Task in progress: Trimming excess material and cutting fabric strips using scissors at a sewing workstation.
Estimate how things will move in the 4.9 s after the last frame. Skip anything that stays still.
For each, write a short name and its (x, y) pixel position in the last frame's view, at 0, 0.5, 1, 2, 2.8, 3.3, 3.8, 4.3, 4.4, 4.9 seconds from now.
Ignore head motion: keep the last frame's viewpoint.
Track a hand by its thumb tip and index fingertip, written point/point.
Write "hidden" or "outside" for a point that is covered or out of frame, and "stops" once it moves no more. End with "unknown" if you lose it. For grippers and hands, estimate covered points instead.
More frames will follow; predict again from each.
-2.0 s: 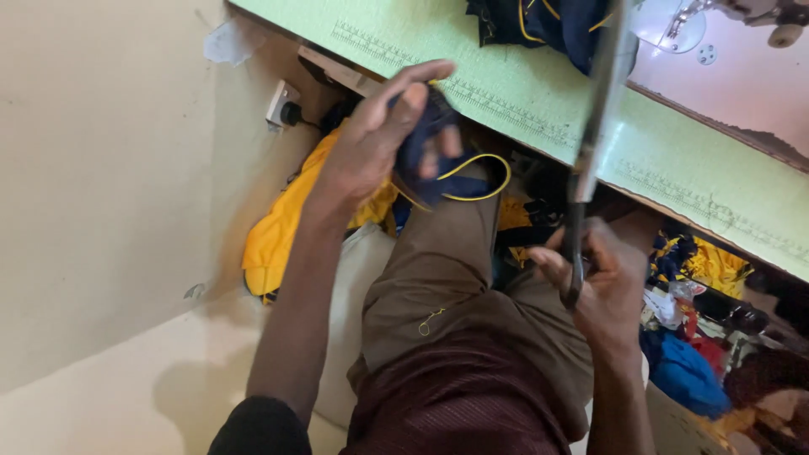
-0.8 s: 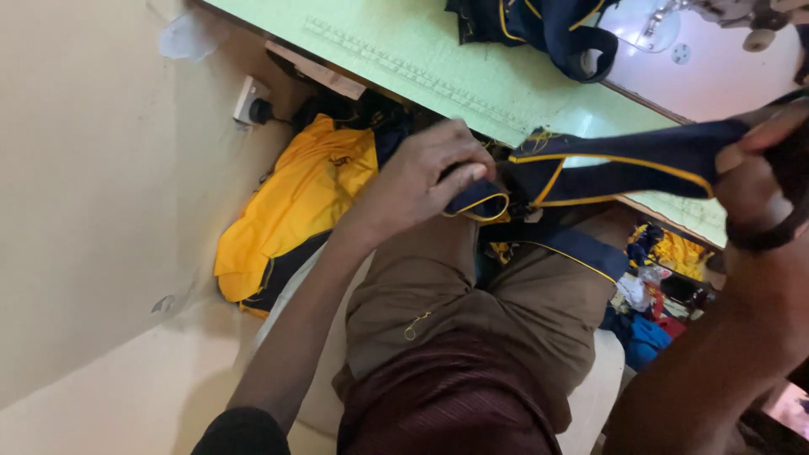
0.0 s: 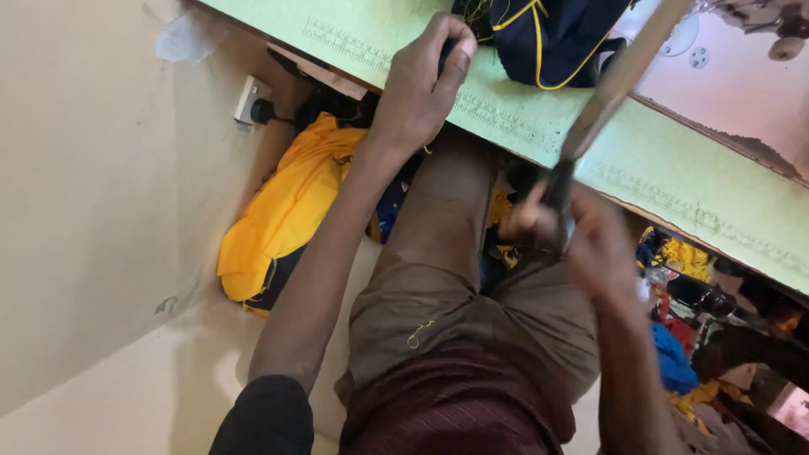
large black-handled scissors: (580, 136) (510, 145) (525, 148) (633, 219) (696, 185) (633, 153) (644, 208) (528, 292) (526, 291) (522, 283)
navy strip with yellow piping: (447, 53) (447, 76) (423, 53) (507, 216) (509, 206) (541, 226) (531, 219) (491, 196) (493, 196) (496, 204)
left hand: (468, 51)/(469, 54) (472, 70)/(470, 75) (447, 39)/(445, 46) (526, 179)/(541, 144) (505, 187)/(501, 194) (542, 225)/(530, 211) (522, 206)/(534, 200) (489, 170)/(500, 134) (494, 175)/(498, 130) (501, 184)/(501, 123)
right hand: (528, 199)/(530, 214) (521, 231)/(510, 244) (529, 209)/(516, 233) (550, 283)/(576, 272) (605, 235)/(619, 238) (549, 217)/(566, 219) (571, 265)/(582, 269) (561, 383)/(532, 372) (557, 389)/(533, 374) (544, 376)/(527, 363)

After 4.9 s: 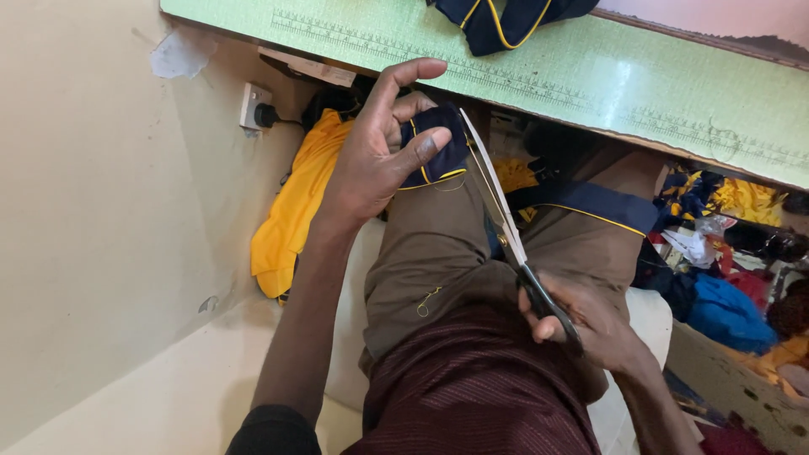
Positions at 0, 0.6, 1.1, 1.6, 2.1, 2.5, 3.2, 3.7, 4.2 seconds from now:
large black-handled scissors: (509, 238) (569, 196) (742, 74) (771, 43) (577, 55) (491, 60) (513, 3) (450, 58) (466, 35)
navy strip with yellow piping: (437, 149) (437, 154) (541, 174) (581, 148) outside outside stops
loose yellow thread: hidden hidden (481, 163) (389, 109) outside outside outside outside outside
left hand: (444, 130)/(441, 71) (439, 128)/(455, 120) (470, 175)/(475, 172) (344, 105)/(360, 115) outside outside/(333, 10) outside outside outside
right hand: (535, 326)/(528, 319) (550, 284)/(547, 284) (615, 130)/(647, 126) (649, 118)/(681, 108) outside (508, 134)/(501, 162) (530, 39)/(512, 91) (490, 122)/(476, 153) (483, 109)/(496, 135)

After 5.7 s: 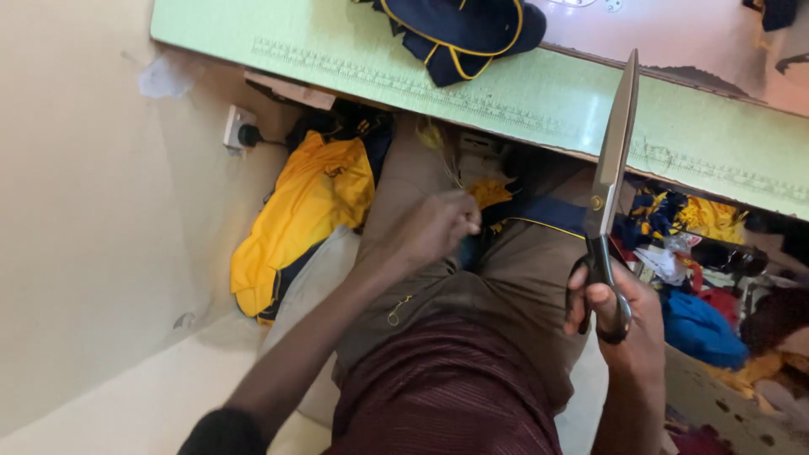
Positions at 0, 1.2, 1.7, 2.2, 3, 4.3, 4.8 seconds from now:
large black-handled scissors: (602, 205) (721, 178) (749, 184) (777, 130) (755, 68) (750, 85) (750, 85)
pile of navy strips with yellow piping: (458, 28) outside outside outside outside stops
loose yellow thread: (434, 139) (456, 176) stops
left hand: (461, 216)/(467, 222) outside outside outside outside (555, 53)/(577, 18) outside
right hand: (592, 280)/(570, 283) (696, 223)/(665, 250) (717, 259)/(681, 271) (740, 171)/(752, 192) (735, 116)/(783, 96) (597, 25)/outside (611, 25)/outside

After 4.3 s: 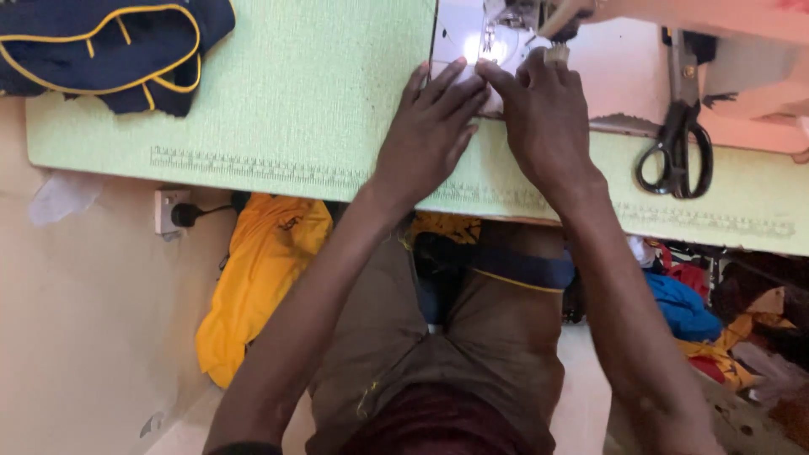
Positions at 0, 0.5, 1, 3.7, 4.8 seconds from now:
left hand: (476, 124)/(491, 89) (481, 42)/outside (446, 86)/(443, 100) (598, 338)/(624, 323) (428, 182)/(433, 156)
right hand: (513, 89)/(485, 61) (528, 89)/(504, 62) (539, 191)/(527, 187) unknown

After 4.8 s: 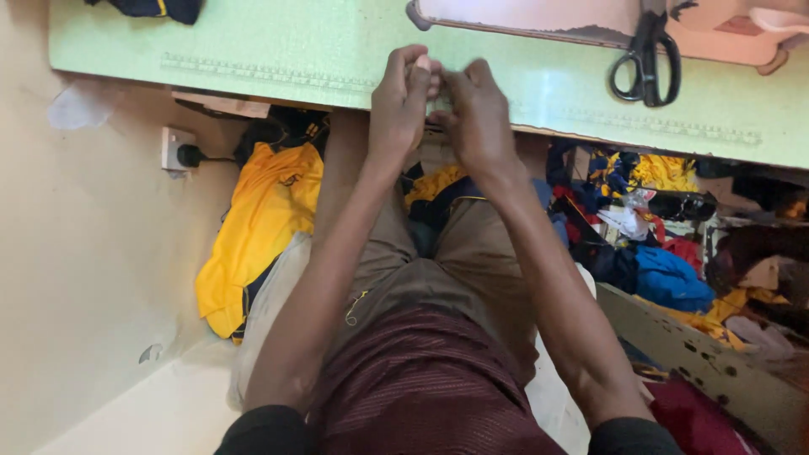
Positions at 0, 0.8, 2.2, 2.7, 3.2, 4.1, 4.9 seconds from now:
yellow and navy garments: (259, 227) (259, 227) (259, 227) (248, 243) (255, 235) (210, 197) (413, 254)
left hand: (426, 61)/(431, 53) (476, 98)/(469, 112) (271, 299)/(235, 297) (280, 237)/(252, 229) (302, 263)/(268, 240) (271, 238)/(284, 219) (379, 165)/(369, 150)
right hand: (437, 98)/(442, 77) (520, 149)/(571, 87) unknown

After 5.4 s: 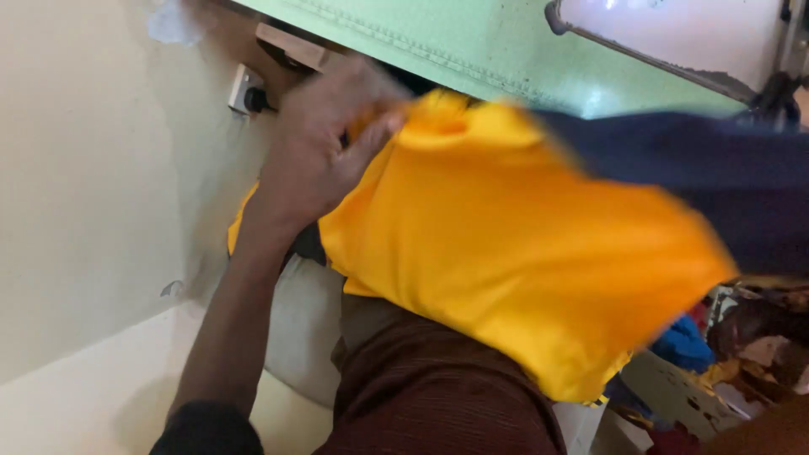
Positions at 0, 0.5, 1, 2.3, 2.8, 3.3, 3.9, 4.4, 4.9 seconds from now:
large black-handled scissors: (781, 82) (781, 82) (788, 94) (529, 226) (529, 243) (529, 261) (521, 264) (514, 261) (520, 266)
yellow and navy garments: (518, 234) (485, 240) (502, 242) (493, 230) (487, 237) (485, 234) (489, 234) (485, 236) (493, 232)
left hand: (401, 120)/(402, 115) (417, 231)/(412, 219) (478, 197)/(476, 191) (466, 143)/(465, 141) (452, 205)/(454, 199) (454, 196)/(453, 195) (425, 181)/(421, 188) (434, 223)/(438, 193) (400, 155)/(405, 143)

